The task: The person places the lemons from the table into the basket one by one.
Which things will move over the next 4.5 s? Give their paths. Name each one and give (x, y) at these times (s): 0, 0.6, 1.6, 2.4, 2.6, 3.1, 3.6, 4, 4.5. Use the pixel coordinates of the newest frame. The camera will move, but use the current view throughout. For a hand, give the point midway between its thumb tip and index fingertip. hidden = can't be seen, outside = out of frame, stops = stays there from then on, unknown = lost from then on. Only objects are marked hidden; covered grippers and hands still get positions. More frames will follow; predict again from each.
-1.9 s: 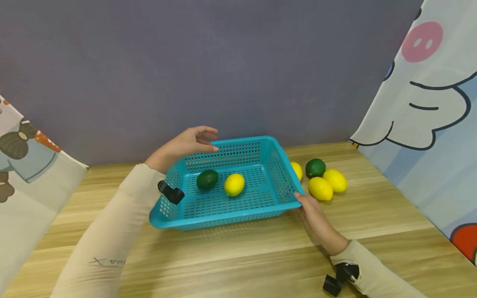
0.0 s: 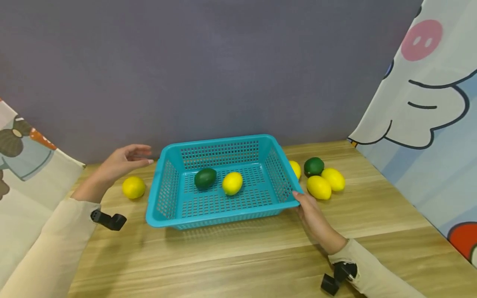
yellow lemon: (133, 188) (133, 188) (133, 188) (134, 187) (134, 187) (134, 187) (132, 180) (131, 172) (136, 162)
left hand: (152, 154) (142, 166) (137, 178) (138, 182) (139, 183) (138, 182) (136, 174) (135, 166) (141, 155)

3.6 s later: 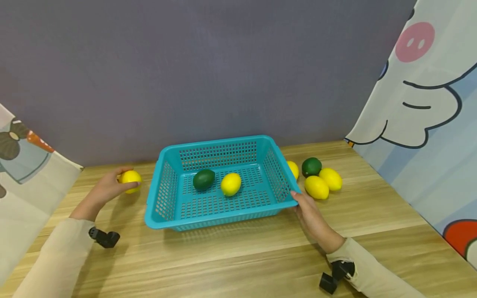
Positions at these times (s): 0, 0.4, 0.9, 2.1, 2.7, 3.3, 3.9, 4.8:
yellow lemon: (131, 181) (130, 173) (135, 163) (158, 147) (178, 144) (194, 151) (204, 156) (212, 166)
left hand: (135, 176) (133, 168) (140, 156) (163, 141) (182, 139) (199, 146) (211, 153) (220, 165)

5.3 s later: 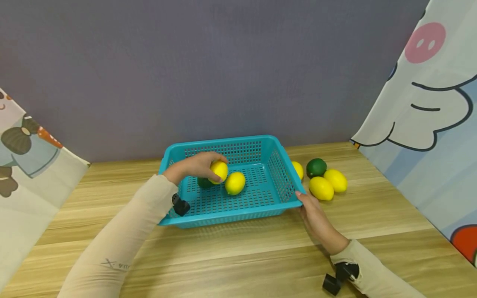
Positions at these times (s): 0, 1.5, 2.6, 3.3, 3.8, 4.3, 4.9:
yellow lemon: (218, 172) (220, 193) (215, 197) stops
left hand: (226, 172) (229, 197) (225, 191) (202, 163) (173, 158) (159, 161) (167, 179)

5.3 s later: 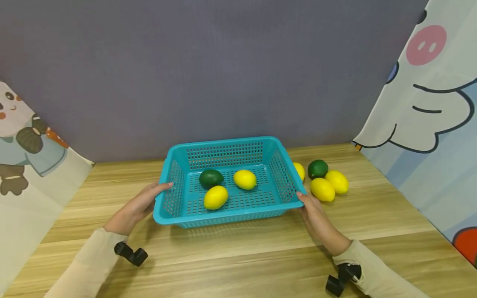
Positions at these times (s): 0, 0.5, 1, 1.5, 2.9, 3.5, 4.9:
yellow lemon: (323, 190) (323, 190) (323, 190) (323, 190) (321, 188) (321, 188) (321, 177)
right hand: (297, 193) (298, 190) (314, 180) (332, 171) (323, 186) (323, 187) (324, 176)

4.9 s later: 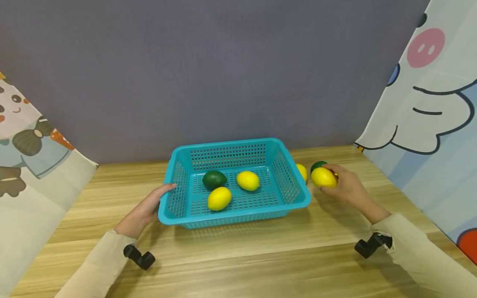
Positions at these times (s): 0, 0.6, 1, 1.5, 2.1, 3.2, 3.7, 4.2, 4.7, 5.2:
yellow lemon: (324, 179) (321, 165) (309, 157) (290, 150) (268, 143) (260, 152) (261, 163) (260, 169) stops
right hand: (327, 178) (322, 163) (310, 155) (291, 148) (267, 140) (258, 152) (259, 163) stops

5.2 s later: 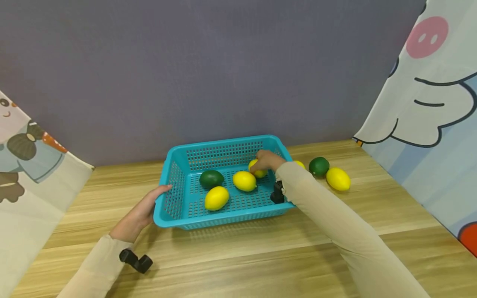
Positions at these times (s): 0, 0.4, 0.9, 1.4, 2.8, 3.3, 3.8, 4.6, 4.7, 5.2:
right hand: (255, 165) (255, 164) (256, 158) (258, 150) (318, 155) (335, 159) (340, 171) (341, 173) (341, 172) (337, 168)

